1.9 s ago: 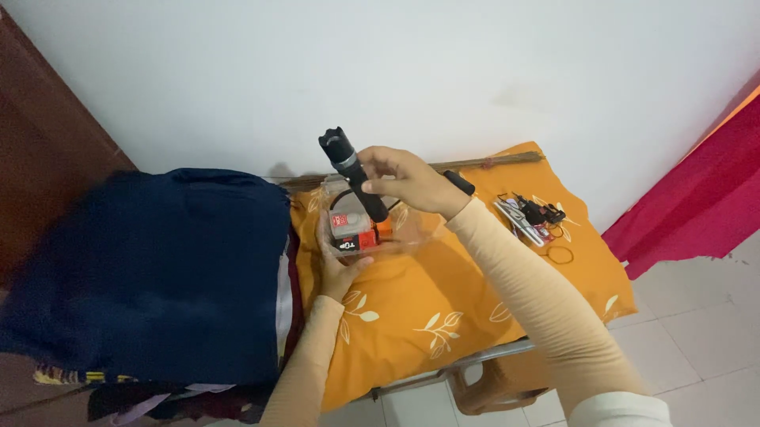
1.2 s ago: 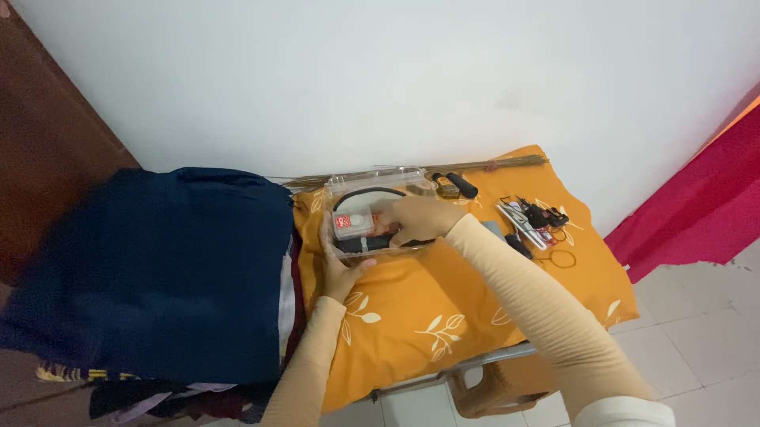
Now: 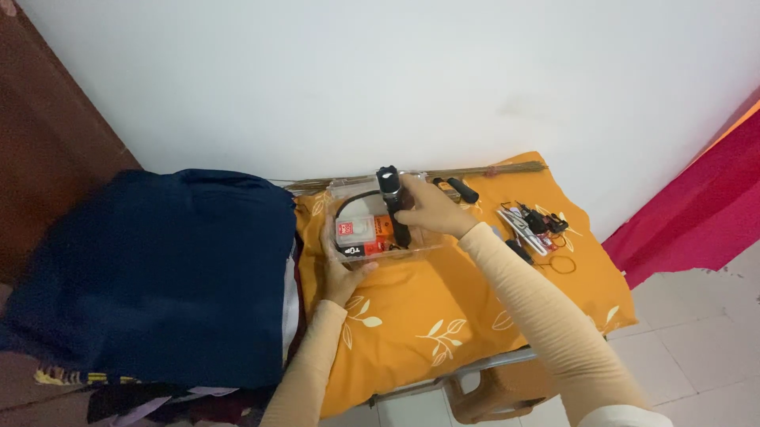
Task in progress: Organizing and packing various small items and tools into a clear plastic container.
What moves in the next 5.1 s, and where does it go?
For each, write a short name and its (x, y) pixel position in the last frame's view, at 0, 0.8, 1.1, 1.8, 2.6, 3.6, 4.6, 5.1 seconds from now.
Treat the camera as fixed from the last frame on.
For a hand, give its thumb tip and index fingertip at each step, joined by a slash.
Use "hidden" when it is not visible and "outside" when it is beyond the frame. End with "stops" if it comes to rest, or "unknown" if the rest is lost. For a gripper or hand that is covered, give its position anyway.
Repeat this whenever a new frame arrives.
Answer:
clear plastic container: (382, 221) (383, 221) (382, 220) (383, 221) (397, 218) (406, 210) stops
black flashlight with silver ring: (395, 206) (385, 240) (384, 246) (386, 247) (402, 237) stops
large black thread spool: (463, 190) (463, 190) (463, 190) (463, 190) (463, 190) (500, 161) (414, 219) (420, 224)
left hand: (376, 265)/(331, 216) (378, 263)/(330, 215) (378, 264)/(328, 216) (379, 265)/(329, 219) (390, 259)/(341, 210) (394, 250)/(349, 201) stops
right hand: (398, 216)/(389, 183) (406, 239)/(402, 227) (409, 246)/(400, 236) (398, 249)/(397, 236) (489, 184)/(494, 181) (516, 147)/(533, 138) (409, 227)/(398, 208) (420, 200)/(420, 200)

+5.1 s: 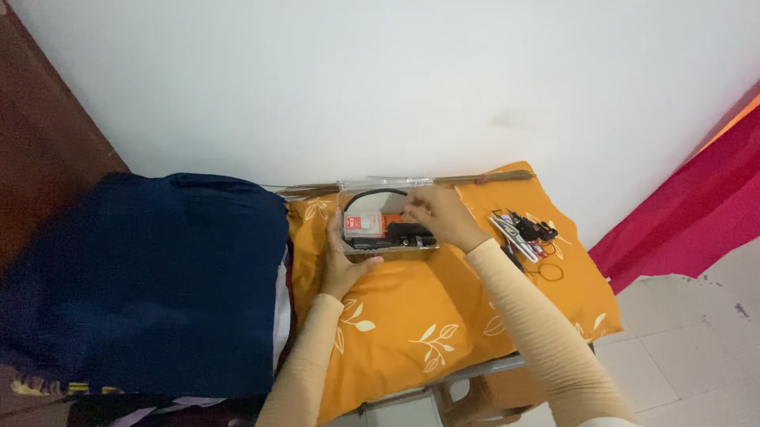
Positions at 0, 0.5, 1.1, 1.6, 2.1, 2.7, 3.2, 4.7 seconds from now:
gray thread spool: (488, 251) (488, 251) (488, 251) (488, 251) (482, 247) (451, 193) (410, 201) (426, 207)
right hand: (409, 209)/(409, 209) (440, 209)/(435, 183) (448, 211)/(425, 202) (441, 215)/(431, 209) (476, 244)/(487, 233) (446, 205)/(460, 175) (410, 215)/(415, 188) (425, 213)/(437, 193)

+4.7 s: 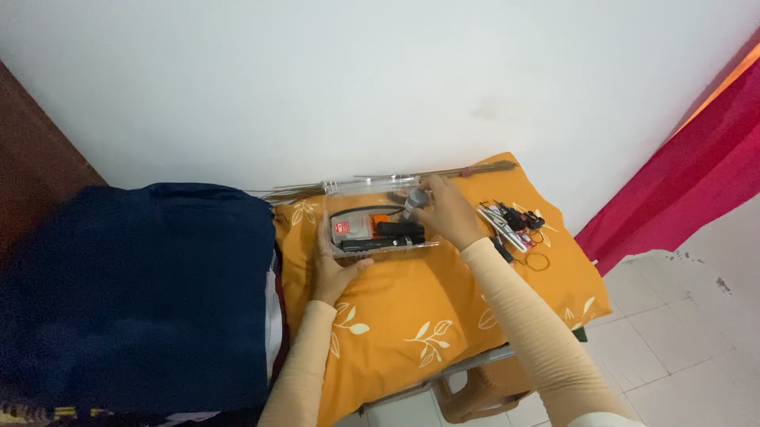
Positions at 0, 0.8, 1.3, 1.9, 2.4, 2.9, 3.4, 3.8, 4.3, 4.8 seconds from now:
green tape roll: (400, 196) (400, 196) (400, 196) (400, 196) (422, 202) (444, 209) (453, 205) (403, 195) (383, 202) (375, 205)
yellow and black gadget: (432, 196) (432, 196) (432, 196) (432, 191) (432, 187) (436, 197) (445, 214) stops
right hand: (414, 209)/(425, 188) (429, 200)/(433, 174) (451, 211)/(452, 198) (422, 188)/(416, 177) (425, 195)/(422, 187) (443, 220)/(454, 211) (458, 215)/(461, 205) (415, 198)/(419, 181) (397, 206)/(397, 194) (386, 200)/(384, 191)

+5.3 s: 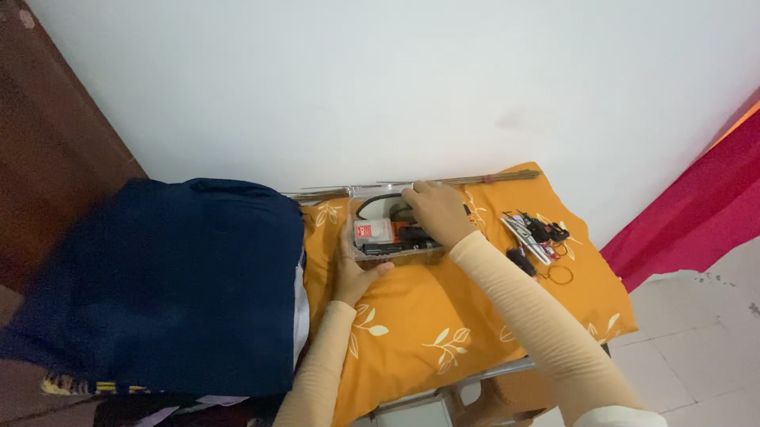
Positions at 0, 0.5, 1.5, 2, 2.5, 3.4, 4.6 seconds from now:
green tape roll: (405, 213) (397, 210) (390, 211) (378, 212) stops
yellow and black gadget: (467, 212) (467, 212) (467, 212) (467, 212) (474, 225) (423, 227) (439, 245)
right hand: (415, 203)/(412, 199) (399, 208)/(398, 200) (404, 205)/(403, 201) (389, 214)/(381, 202) (466, 207)/(475, 196) (428, 239)/(411, 210) (466, 203)/(461, 200)

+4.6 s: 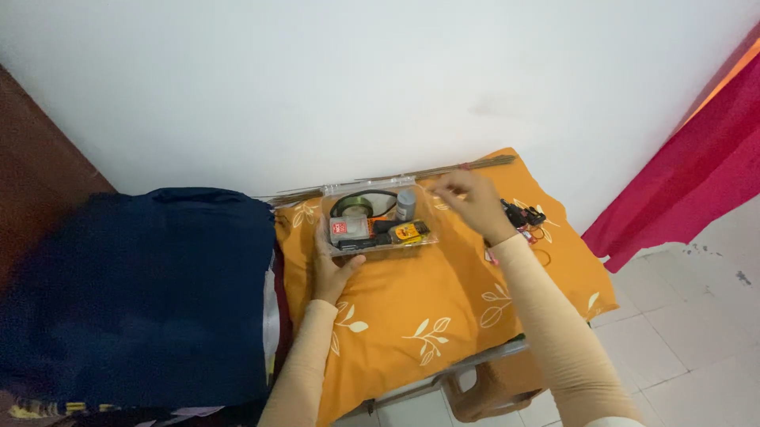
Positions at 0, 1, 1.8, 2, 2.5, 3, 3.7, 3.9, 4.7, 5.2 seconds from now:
clear plastic container: (379, 219) (403, 217) stops
black plug adapter: (513, 212) (513, 212) (513, 212) (513, 212) (513, 214) (526, 211) (517, 203) (524, 194) (529, 206) (529, 206)
thin rubber band: (541, 256) (541, 256) (541, 256) (541, 256) (541, 256) (541, 256) (541, 256) (541, 256) (541, 256) (546, 227)
left hand: (364, 257)/(322, 215) (352, 253)/(335, 240) (454, 201)/(466, 196) (472, 206)/(472, 202) (477, 213)/(477, 205) (486, 214)/(488, 204) (483, 204)/(481, 201) (467, 202)/(467, 198) (484, 203)/(481, 200) (476, 204)/(471, 204)
right hand: (435, 194)/(430, 191) (537, 199)/(532, 196) (533, 204)/(523, 205) (532, 204)/(522, 206) (508, 224)/(509, 205) (525, 220)/(523, 206) (511, 204)/(512, 197) (526, 192)/(526, 188) (533, 214)/(534, 212) (502, 262)/(518, 249)

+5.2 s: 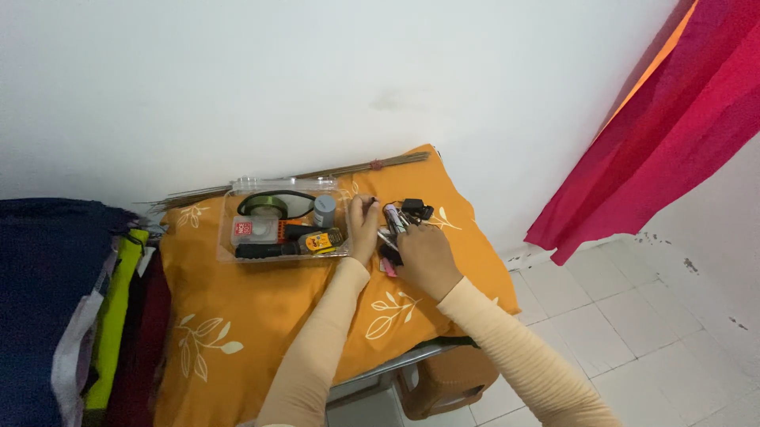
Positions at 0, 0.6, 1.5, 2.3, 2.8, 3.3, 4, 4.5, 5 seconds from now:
slim black thread spool: (391, 254) (440, 158) (456, 78) (442, 128) (427, 153) (447, 144) (428, 140) (454, 131) (467, 128)
white pen: (388, 241) (406, 230) hidden (391, 200) (387, 230) (373, 227) (383, 240) stops
thin rubber band: (436, 230) (442, 189) (427, 124) (409, 158) hidden hidden hidden hidden hidden
left hand: (376, 203)/(373, 203) (379, 213)/(374, 207) (413, 227)/(409, 213) (380, 156)/(392, 167) (359, 115)/(375, 124) (331, 135)/(333, 118) (408, 193)/(376, 135) (395, 193)/(389, 175) (393, 194)/(390, 178)
right hand: (389, 266)/(406, 252) (445, 175)/(444, 179) (452, 93)/(437, 90) (444, 138)/(433, 135) (428, 162)/(420, 162) (452, 152)/(438, 156) (432, 152)/(417, 152) (456, 141)/(440, 141) (464, 139)/(452, 134)

